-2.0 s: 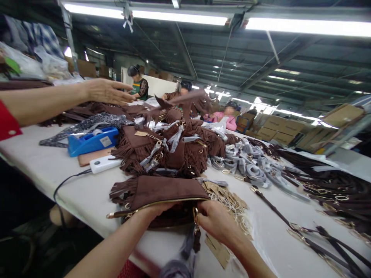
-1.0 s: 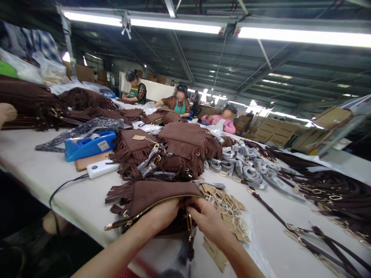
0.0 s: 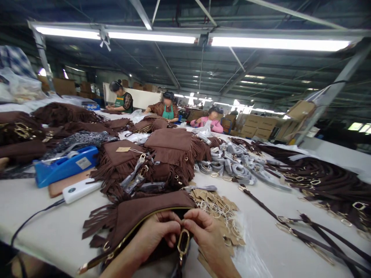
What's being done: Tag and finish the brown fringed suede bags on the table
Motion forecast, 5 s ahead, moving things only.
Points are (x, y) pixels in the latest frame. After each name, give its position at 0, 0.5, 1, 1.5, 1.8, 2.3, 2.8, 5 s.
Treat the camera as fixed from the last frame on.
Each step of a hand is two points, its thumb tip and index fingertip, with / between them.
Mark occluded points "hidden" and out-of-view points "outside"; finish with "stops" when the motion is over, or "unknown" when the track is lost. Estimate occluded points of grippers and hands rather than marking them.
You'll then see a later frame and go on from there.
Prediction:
coiled strap in grey wrapping: (177, 271) (181, 268) (179, 268) (180, 266) (182, 269) (183, 270) (183, 271) (163, 246)
left hand: (180, 229)/(180, 228) (189, 232)/(187, 238) (190, 223)/(184, 234) (190, 224)/(183, 242) (188, 227)/(187, 238) (185, 230)/(181, 246) (186, 232)/(180, 248) (130, 228)/(138, 238)
right hand: (183, 223)/(186, 221) (182, 217)/(183, 217) (194, 212)/(189, 209) (188, 223)/(185, 225) (193, 223)/(188, 227) (190, 230)/(186, 237) (188, 232)/(186, 241) (167, 255)/(177, 262)

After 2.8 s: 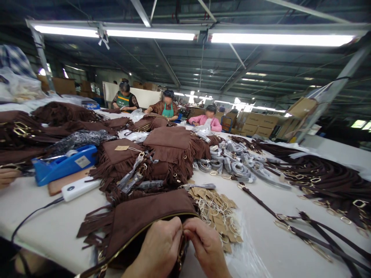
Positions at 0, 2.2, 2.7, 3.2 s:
brown fringed suede bag: (145, 218) (147, 219) (145, 221) (143, 230)
coiled strap in grey wrapping: (180, 267) (161, 243) hidden hidden
left hand: (183, 229)/(177, 244) (127, 225)/(135, 235) (104, 272)/(119, 229) outside
right hand: (185, 229)/(183, 238) (164, 251)/(173, 258) unknown

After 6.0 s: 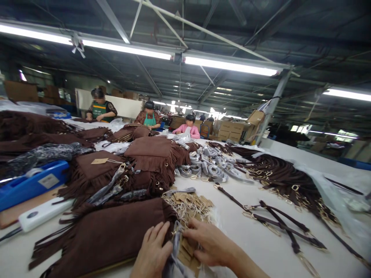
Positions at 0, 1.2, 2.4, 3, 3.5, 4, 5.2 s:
kraft paper tag with string: hidden (199, 205) (177, 232) (205, 259) (195, 267) (194, 265) hidden
left hand: (159, 258)/(172, 248) (197, 211)/(199, 213) (189, 208)/(191, 216) (162, 249)/(164, 245) (159, 245)/(163, 245) (167, 241)/(169, 243) (161, 238)/(165, 246)

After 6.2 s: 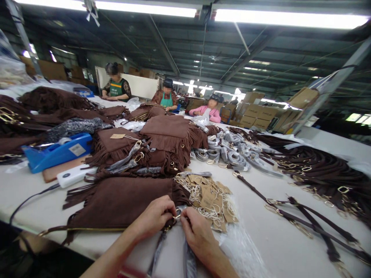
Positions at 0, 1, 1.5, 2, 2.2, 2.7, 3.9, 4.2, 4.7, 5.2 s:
brown fringed suede bag: (128, 202) (126, 202) (126, 203) (126, 203) (122, 205) (123, 204) (121, 205) (119, 205) stops
kraft paper tag with string: hidden hidden hidden hidden hidden (200, 245) (173, 235) (168, 227) (172, 214) hidden
left hand: (169, 216)/(175, 220) (167, 219)/(173, 220) (169, 223)/(175, 221) (168, 208)/(168, 212) (169, 206)/(168, 208) (170, 210)/(171, 208) (172, 205)/(169, 207) (169, 205)/(165, 204) (166, 208)/(167, 209) (170, 212)/(171, 218)
right hand: (183, 218)/(182, 223) (179, 217)/(177, 223) (179, 217)/(177, 223) (185, 223)/(177, 213) (178, 213)/(172, 212) (173, 204)/(172, 209) (185, 247)/(173, 228) (175, 231)/(171, 226) (185, 212)/(179, 215) (175, 213)/(173, 199)

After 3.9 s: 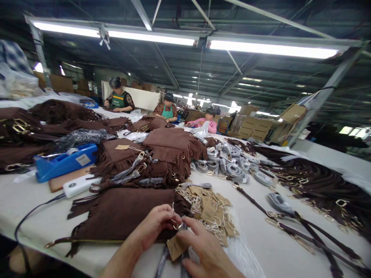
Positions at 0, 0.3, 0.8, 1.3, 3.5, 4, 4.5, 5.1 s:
brown fringed suede bag: (129, 213) (128, 214) (127, 212) (127, 214) (124, 149) (125, 152) (126, 156) (124, 157)
brown fringed suede bag: (171, 142) (171, 142) (171, 142) (171, 142) (171, 142) (167, 140) (184, 104) (148, 206)
kraft paper tag with string: (176, 246) (171, 239) (175, 225) hidden hidden hidden hidden hidden
left hand: (176, 215)/(172, 217) (173, 215)/(169, 214) (170, 218)/(171, 219) (174, 222)/(175, 228) (127, 160)/(129, 153) unknown
right hand: (188, 260)/(176, 240) (178, 243)/(174, 238) (187, 224)/(182, 227) (177, 224)/(176, 210) (137, 136)/(140, 136) (175, 133)/(179, 131) (193, 95)/(195, 99) (174, 207)/(171, 209)

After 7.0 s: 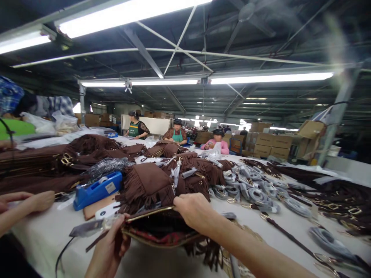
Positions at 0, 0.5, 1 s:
brown fringed suede bag: (165, 228) (161, 238) hidden
right hand: (177, 209)/(179, 213) outside/(178, 273) (297, 269)/outside

